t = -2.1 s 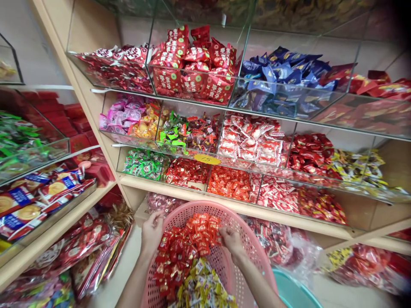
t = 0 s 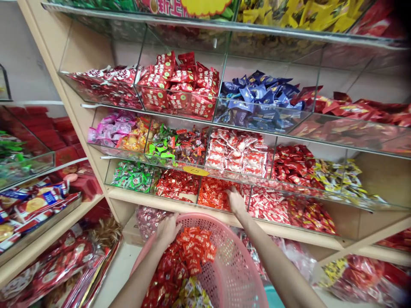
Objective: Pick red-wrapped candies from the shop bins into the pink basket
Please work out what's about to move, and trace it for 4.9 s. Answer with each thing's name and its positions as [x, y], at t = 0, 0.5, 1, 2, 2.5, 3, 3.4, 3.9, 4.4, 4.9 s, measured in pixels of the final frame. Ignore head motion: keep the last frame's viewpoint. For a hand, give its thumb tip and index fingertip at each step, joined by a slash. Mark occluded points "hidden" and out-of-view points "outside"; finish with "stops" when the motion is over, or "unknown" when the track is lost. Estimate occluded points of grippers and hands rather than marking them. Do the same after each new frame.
pink perforated plastic basket: [196, 276] [197, 280] [197, 290] [197, 290] [197, 290] [194, 290] [193, 286] [193, 282] [196, 274] [196, 276]
orange-red wrapped candy: [226, 192] [224, 203] [204, 243] [202, 256] [209, 275] [210, 255] [206, 233] [198, 234] hidden hidden
left hand: [179, 224]/[179, 217] [182, 220]/[183, 214] [196, 238]/[198, 238] [196, 251]/[198, 256] [208, 272]/[209, 278] [166, 231]/[170, 227] [153, 234]/[156, 229] stops
right hand: [230, 196]/[225, 192] [228, 204]/[226, 204] [212, 243]/[210, 242] [211, 259]/[209, 265] [213, 278]/[211, 283] [215, 255]/[216, 261] [209, 232]/[211, 236] [202, 228]/[203, 231] [213, 218]/[214, 225] [233, 201]/[230, 201]

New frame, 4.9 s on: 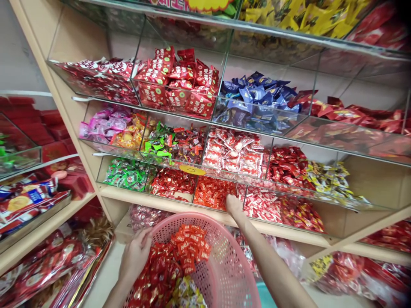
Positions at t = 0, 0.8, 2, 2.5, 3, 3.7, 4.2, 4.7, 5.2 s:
pink perforated plastic basket: [191, 276] [184, 286] [184, 286] [184, 286] [184, 286] [184, 286] [184, 286] [183, 301] [181, 298]
orange-red wrapped candy: [227, 197] [204, 223] [201, 242] hidden hidden [204, 264] [199, 274] [194, 239] [189, 240]
left hand: [150, 235]/[153, 230] [184, 229]/[187, 225] [195, 240]/[197, 242] [205, 278]/[209, 282] [200, 255]/[203, 256] [198, 262]/[198, 273] [193, 266]/[193, 278] [150, 238]/[152, 234] [148, 239]/[150, 234]
right hand: [228, 201]/[226, 200] [212, 221]/[211, 223] [208, 244]/[207, 246] unknown

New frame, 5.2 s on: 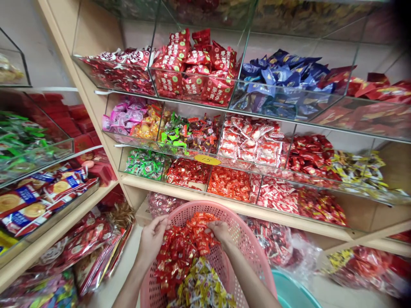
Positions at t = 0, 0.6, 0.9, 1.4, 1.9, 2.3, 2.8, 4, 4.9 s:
orange-red wrapped candy: hidden hidden hidden hidden [235, 188] [228, 192] [217, 221] [212, 256] [219, 238]
left hand: [168, 221]/[169, 217] [170, 221]/[171, 218] [165, 218]/[167, 215] [169, 221]/[168, 215] [169, 221]/[168, 214] [169, 221]/[169, 214] [175, 221]/[174, 213] [206, 248]/[205, 257] [182, 228]/[182, 224]
right hand: [208, 223]/[208, 230] [207, 221]/[208, 228] [211, 219]/[212, 223] [239, 194]/[236, 194] [236, 188]/[234, 192] [233, 190]/[232, 193] [222, 220]/[221, 222] [220, 255]/[220, 263] unknown

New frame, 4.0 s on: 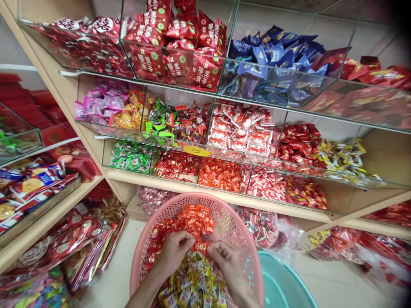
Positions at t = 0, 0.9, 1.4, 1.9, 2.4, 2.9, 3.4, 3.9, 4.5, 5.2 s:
orange-red wrapped candy: [201, 247] [209, 228] [213, 221] [210, 225] hidden hidden hidden hidden hidden hidden
orange-red wrapped candy: hidden hidden hidden hidden hidden hidden [235, 175] [193, 205] hidden hidden
left hand: [195, 239]/[195, 248] [171, 222]/[172, 217] [168, 221]/[170, 217] [155, 214]/[157, 210] [159, 216]/[159, 210] stops

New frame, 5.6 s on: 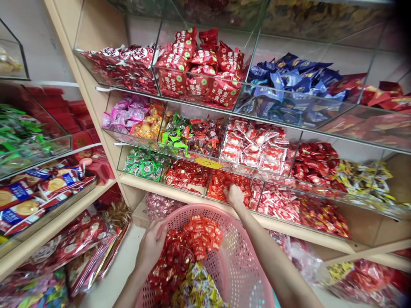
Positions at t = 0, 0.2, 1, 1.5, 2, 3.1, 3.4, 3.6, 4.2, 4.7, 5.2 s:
orange-red wrapped candy: [227, 189] [228, 189] [212, 249] [210, 246] [212, 251] hidden hidden hidden hidden hidden hidden
orange-red wrapped candy: hidden hidden hidden hidden hidden hidden [229, 193] [231, 194] [222, 248] [219, 248] [217, 248]
right hand: [226, 189]/[230, 188] [229, 189]/[231, 188] [219, 259]/[215, 255] [217, 255]/[212, 249] [216, 238]/[216, 236] unknown

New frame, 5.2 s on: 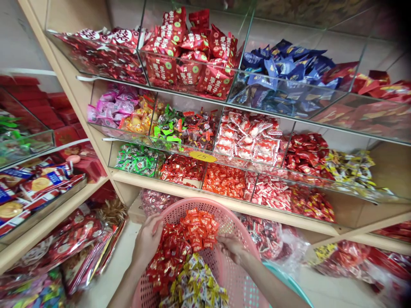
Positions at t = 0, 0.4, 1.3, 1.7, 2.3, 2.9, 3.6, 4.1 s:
orange-red wrapped candy: hidden hidden hidden hidden [225, 185] [217, 235] [214, 237] [213, 235]
right hand: [216, 236]/[219, 239] [217, 238]/[220, 241] [227, 183]/[228, 183] [224, 184]/[226, 181] [226, 183]/[225, 182] [221, 232]/[226, 239] [219, 235]/[221, 237] [216, 232]/[220, 236]

